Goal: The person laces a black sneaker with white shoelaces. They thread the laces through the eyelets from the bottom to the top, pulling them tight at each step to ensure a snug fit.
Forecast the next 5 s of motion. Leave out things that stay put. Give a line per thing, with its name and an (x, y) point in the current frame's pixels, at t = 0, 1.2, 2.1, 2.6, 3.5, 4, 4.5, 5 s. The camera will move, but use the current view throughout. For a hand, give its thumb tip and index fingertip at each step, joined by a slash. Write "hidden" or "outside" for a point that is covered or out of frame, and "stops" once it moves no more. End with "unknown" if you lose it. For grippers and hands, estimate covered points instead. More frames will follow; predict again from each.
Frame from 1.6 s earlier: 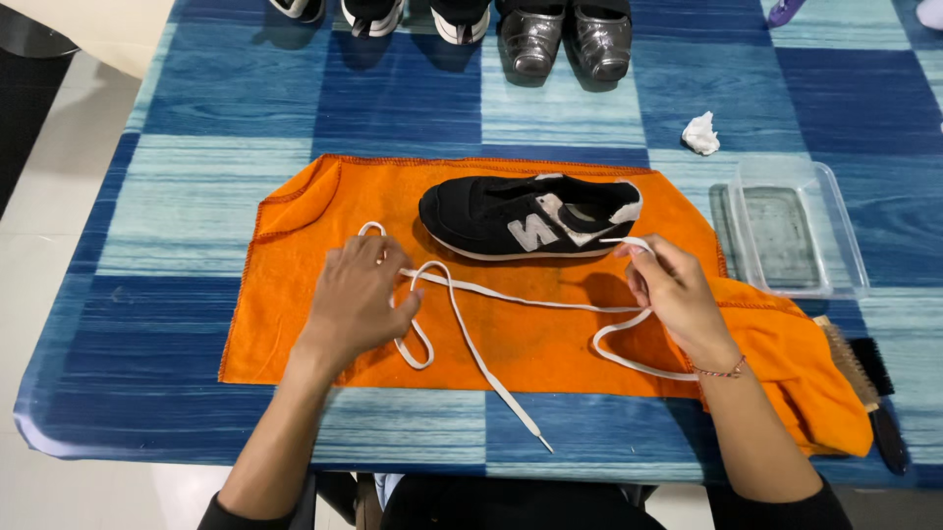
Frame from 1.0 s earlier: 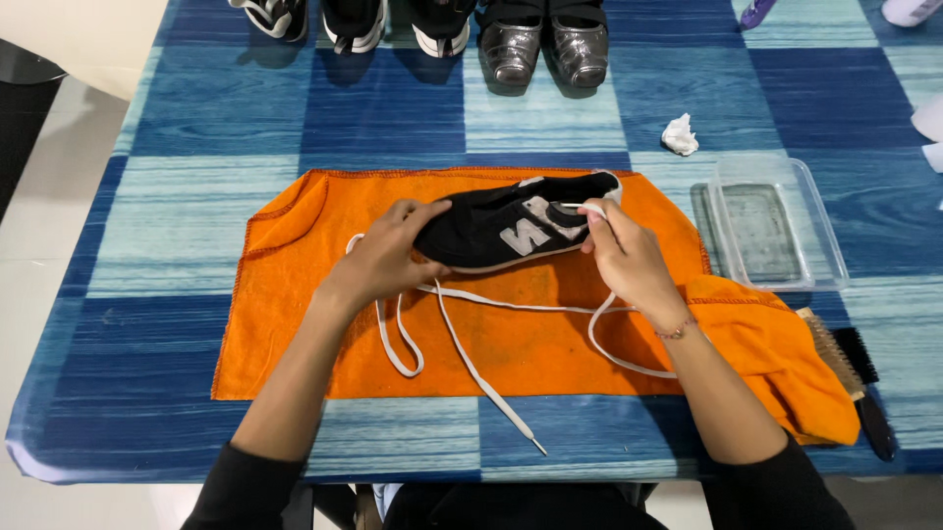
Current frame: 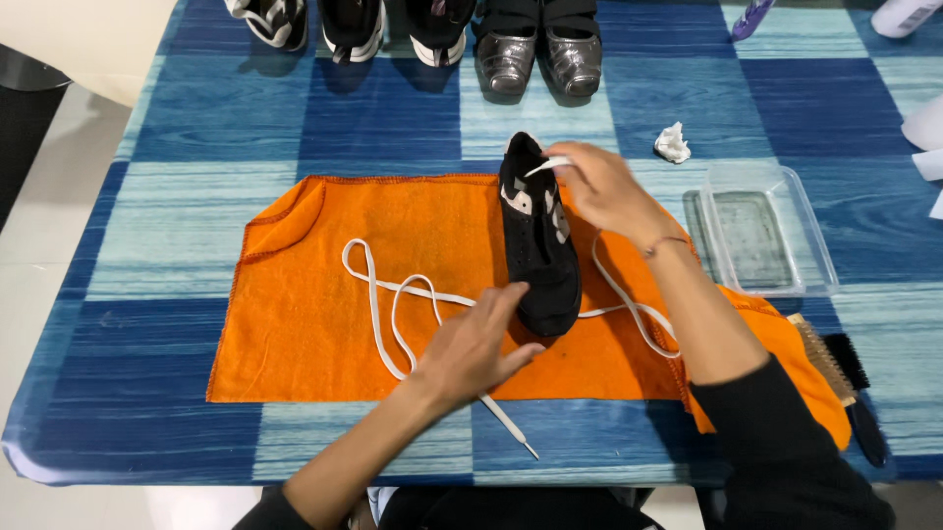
white shoelace: (464, 302) (492, 355) (411, 326) (411, 325) (407, 323) stops
left hand: (536, 354)/(528, 286) (402, 338)/(356, 372) (543, 273)/(542, 266) (539, 268)/(549, 259) (546, 256)/(552, 250) (543, 260)/(544, 261) (546, 260)/(545, 271) (546, 263)/(537, 278)
right hand: (563, 161)/(542, 157) (691, 347)/(678, 350) (607, 279)/(598, 282) (581, 260)/(580, 268) (571, 261)/(566, 272) (564, 259)/(560, 274) (564, 262)/(563, 269) (559, 275)/(566, 264)

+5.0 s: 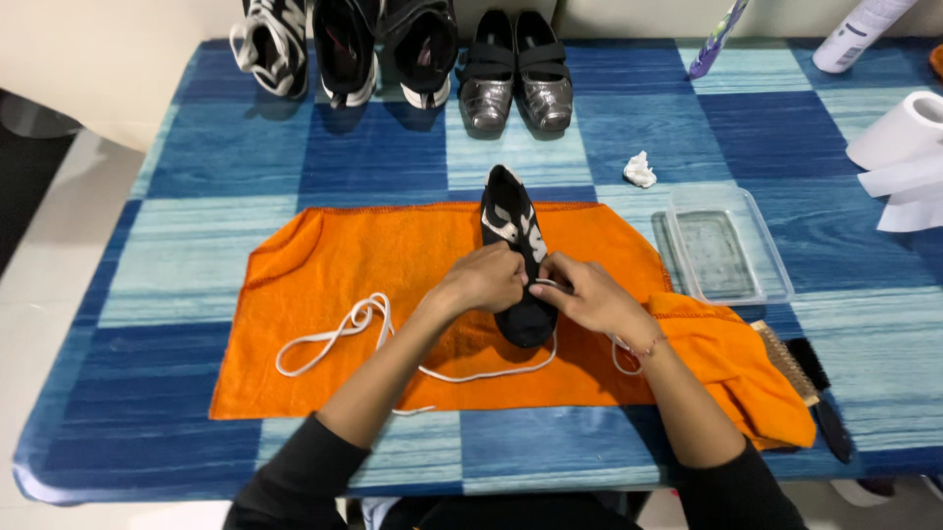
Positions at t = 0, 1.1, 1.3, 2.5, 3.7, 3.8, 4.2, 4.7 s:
white shoelace: (390, 336) (392, 335) (391, 335) (394, 333) (427, 369) (421, 366) (384, 328) (386, 328)
left hand: (522, 279)/(515, 293) (530, 280)/(524, 287) (524, 274)/(517, 277) (520, 282)/(522, 281) (456, 278)/(456, 278) (429, 275)/(431, 274) (505, 300)/(497, 270) (502, 283)/(487, 289)
right hand: (535, 290)/(542, 280) (548, 271)/(543, 285) (543, 273)/(542, 284) (545, 268)/(535, 279) (527, 313)/(538, 254) (527, 312)/(539, 255) (518, 311)/(529, 254) (518, 312)/(530, 254)

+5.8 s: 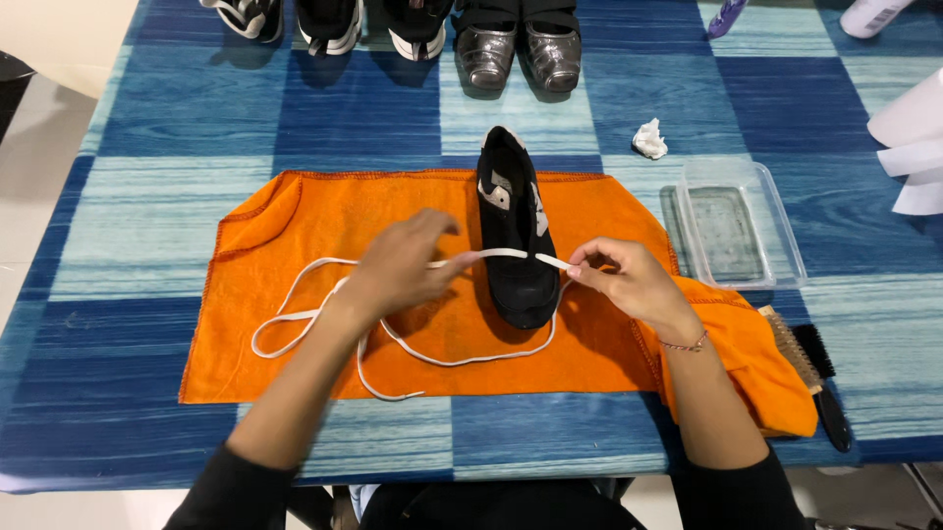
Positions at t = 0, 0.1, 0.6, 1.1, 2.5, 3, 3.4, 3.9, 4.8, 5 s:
white shoelace: (398, 339) (401, 342) (402, 337) (402, 333) (384, 310) (425, 303) (398, 305) (380, 310) (368, 330) (367, 330)
left hand: (475, 263)/(457, 237) (488, 260)/(468, 243) (465, 233)/(457, 250) (505, 252)/(491, 247) (482, 375)/(475, 376) (410, 307)/(424, 339) (373, 318)/(367, 322) (292, 349)/(301, 347) (308, 356)/(313, 365) (297, 335)/(296, 348)
right hand: (573, 274)/(568, 263) (574, 275)/(574, 261) (611, 257)/(604, 274) (564, 304)/(562, 238) (566, 263)/(566, 274) (556, 277)/(555, 256) (556, 281)/(542, 260) (542, 276)/(543, 271) (540, 287)/(545, 276) (541, 287)/(546, 276)

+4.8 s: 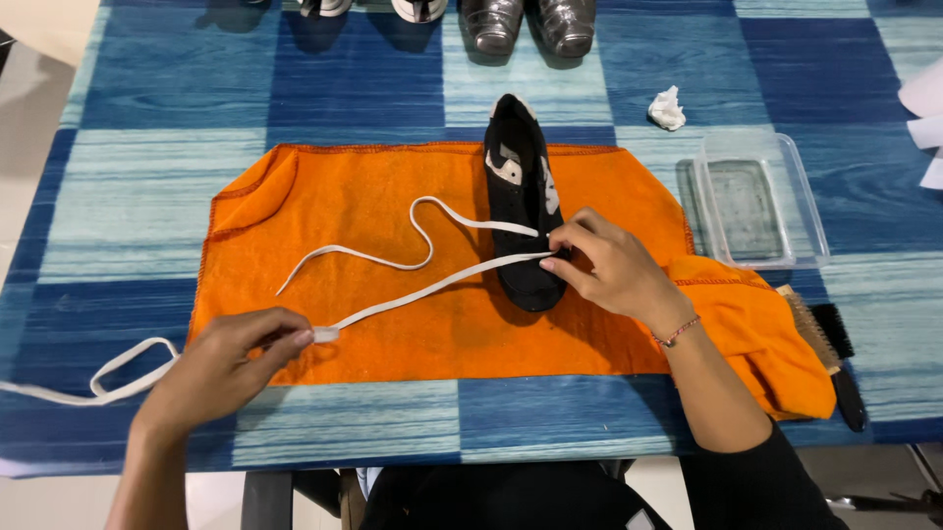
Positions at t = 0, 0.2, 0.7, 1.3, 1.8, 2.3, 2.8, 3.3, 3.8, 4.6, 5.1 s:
black sneaker with white N logo: (523, 205) (523, 204) (524, 202) (540, 185) (527, 195) (520, 206) (550, 206) stops
white shoelace: (368, 311) (367, 310) (342, 312) (329, 334) (339, 337) (408, 289) (409, 258) (385, 279) (388, 253) (421, 247) (409, 261)
left hand: (306, 338)/(312, 346) (294, 316)/(294, 329) (91, 395)/(70, 394) outside outside/(2, 366) (407, 237)/(430, 230) (290, 202)/(293, 192) (488, 235)/(489, 219) (541, 234)/(528, 232) (395, 190)/(379, 208) (485, 247)/(472, 236)
right hand: (547, 264)/(552, 253) (548, 264)/(553, 253) (557, 256)/(561, 241) (566, 239)/(573, 233) (558, 249)/(564, 236) (553, 233)/(529, 203) (578, 217)/(564, 210) (546, 272)/(561, 205) (544, 286)/(557, 190) (542, 279)/(563, 187) (543, 277)/(563, 187)

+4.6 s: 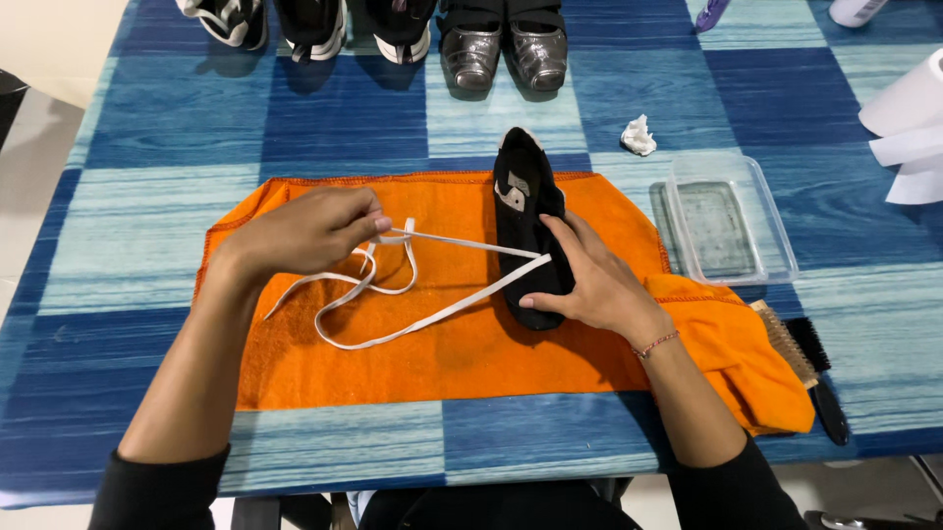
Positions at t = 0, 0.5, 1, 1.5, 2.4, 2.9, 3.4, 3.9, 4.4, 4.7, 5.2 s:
white shoelace: (405, 272) (395, 286) (375, 271) (369, 266) (372, 269) (394, 285) (387, 280) (372, 260) (372, 262) (372, 261) (380, 276)
left hand: (379, 219)/(365, 237) (466, 271)/(456, 260) (508, 265)/(496, 266) (495, 268)/(467, 270) (507, 220)/(506, 230) (442, 235)/(435, 241) (380, 237)/(375, 249) (491, 275)/(488, 249) (460, 307)/(455, 295) (432, 312)/(434, 289) (332, 316)/(340, 292)
right hand: (524, 301)/(541, 213) (524, 299)/(542, 213) (526, 302)/(545, 216) (522, 302)/(544, 217) (527, 303)/(553, 235) (530, 306)/(549, 224) (532, 309)/(550, 225) (533, 293)/(535, 246) (539, 276)/(536, 253) (531, 280)/(532, 257) (494, 282)/(503, 278)

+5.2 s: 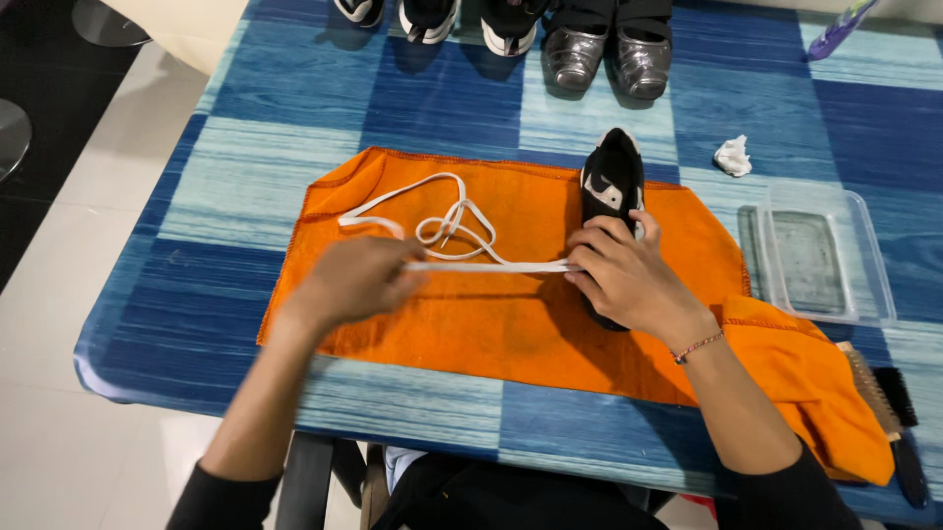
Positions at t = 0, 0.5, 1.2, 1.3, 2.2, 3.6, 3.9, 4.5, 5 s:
white shoelace: (464, 250) (416, 244) (448, 251) (465, 255) (495, 256) (475, 257) (458, 236) (524, 267) (526, 284)
left hand: (418, 280)/(426, 259) (212, 237)/(231, 223) (352, 251)/(374, 241) (417, 253)/(452, 246) (412, 219)/(445, 231) (383, 278)/(409, 223) (554, 272)/(569, 244) (552, 245)/(557, 243) (559, 252)/(560, 251)
right hand: (571, 275)/(580, 273) (589, 258)/(589, 254) (581, 265)/(579, 261) (577, 262)/(574, 256) (644, 227)/(621, 244) (617, 246)/(603, 249) (583, 256)/(571, 263) (602, 277)/(595, 248) (638, 291)/(619, 286)

